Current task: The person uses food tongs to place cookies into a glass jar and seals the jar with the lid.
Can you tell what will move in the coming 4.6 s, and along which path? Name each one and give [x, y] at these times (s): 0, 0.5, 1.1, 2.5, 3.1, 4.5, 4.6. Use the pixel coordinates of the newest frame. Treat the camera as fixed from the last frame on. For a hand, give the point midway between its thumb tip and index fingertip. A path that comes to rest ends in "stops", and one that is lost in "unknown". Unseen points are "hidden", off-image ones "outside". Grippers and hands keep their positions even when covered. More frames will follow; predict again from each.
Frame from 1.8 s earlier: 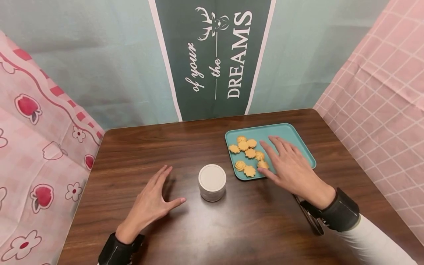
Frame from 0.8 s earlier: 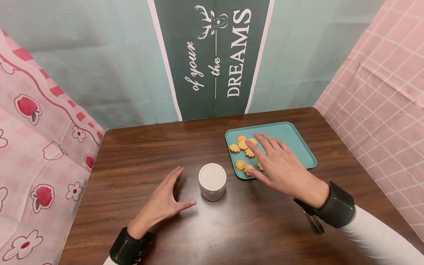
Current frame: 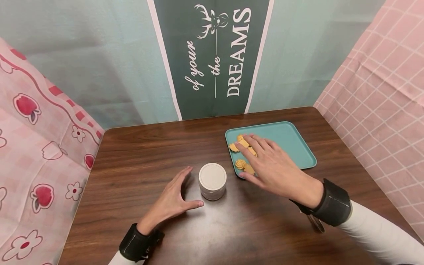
left hand: [201, 186] [205, 187] [209, 185] [218, 184] stops
right hand: [242, 160] [236, 164] [227, 170] [214, 179] [210, 182] [207, 183] [207, 183]

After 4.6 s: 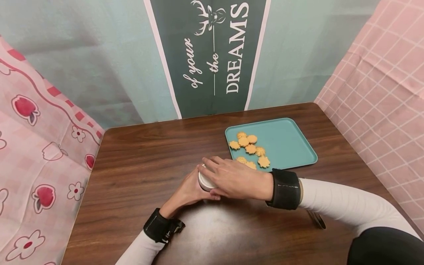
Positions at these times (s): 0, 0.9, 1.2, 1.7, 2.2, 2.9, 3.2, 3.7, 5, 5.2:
right hand: [207, 181] [209, 181] [210, 181] [212, 185] [214, 187] [215, 187] [216, 186] [211, 189] [210, 184] [210, 185]

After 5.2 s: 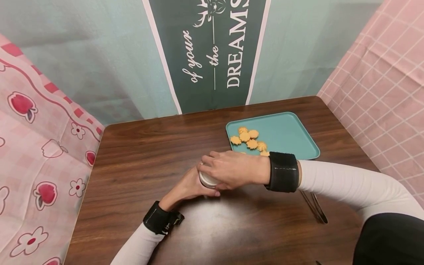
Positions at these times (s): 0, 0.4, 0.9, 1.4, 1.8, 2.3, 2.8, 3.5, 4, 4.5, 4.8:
round white jar lid: [213, 173] [213, 173] [212, 172] [213, 172] [213, 172] [213, 172] [213, 172] [213, 172] [214, 171] [219, 167] [224, 164]
right hand: [211, 181] [213, 182] [215, 183] [216, 182] [208, 185] [209, 181] [213, 182] [216, 182] [218, 182] [223, 177] [226, 171]

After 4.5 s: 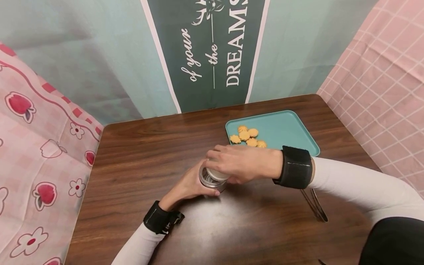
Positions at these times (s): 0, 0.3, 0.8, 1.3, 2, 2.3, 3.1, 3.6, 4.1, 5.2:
round white jar lid: [219, 166] [224, 163] [232, 160] [240, 159] [246, 165] [246, 169] [247, 178] [247, 184] [246, 189] [247, 195]
right hand: [223, 176] [226, 170] [233, 167] [243, 165] [248, 172] [248, 175] [250, 185] [251, 191] [249, 196] [249, 203]

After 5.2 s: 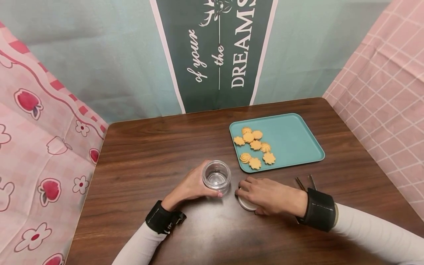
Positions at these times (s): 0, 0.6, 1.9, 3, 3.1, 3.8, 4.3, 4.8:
left hand: [224, 181] [224, 181] [222, 179] [207, 176] [206, 175] [202, 168] unknown
right hand: [252, 206] [252, 207] [248, 207] [275, 172] [278, 171] [303, 172] [311, 185] [315, 189]

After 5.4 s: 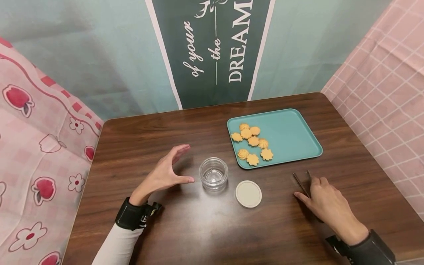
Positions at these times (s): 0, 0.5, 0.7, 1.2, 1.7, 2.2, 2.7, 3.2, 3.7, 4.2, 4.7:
metal food tongs: [313, 198] [314, 200] [315, 200] [317, 196] [318, 197] [323, 196] [325, 192] [313, 186] [285, 183] [269, 180] [251, 169]
right hand: [313, 189] [316, 190] [317, 192] [318, 193] [320, 194] [321, 189] [320, 183] [307, 173] [290, 163] [272, 164] [260, 164]

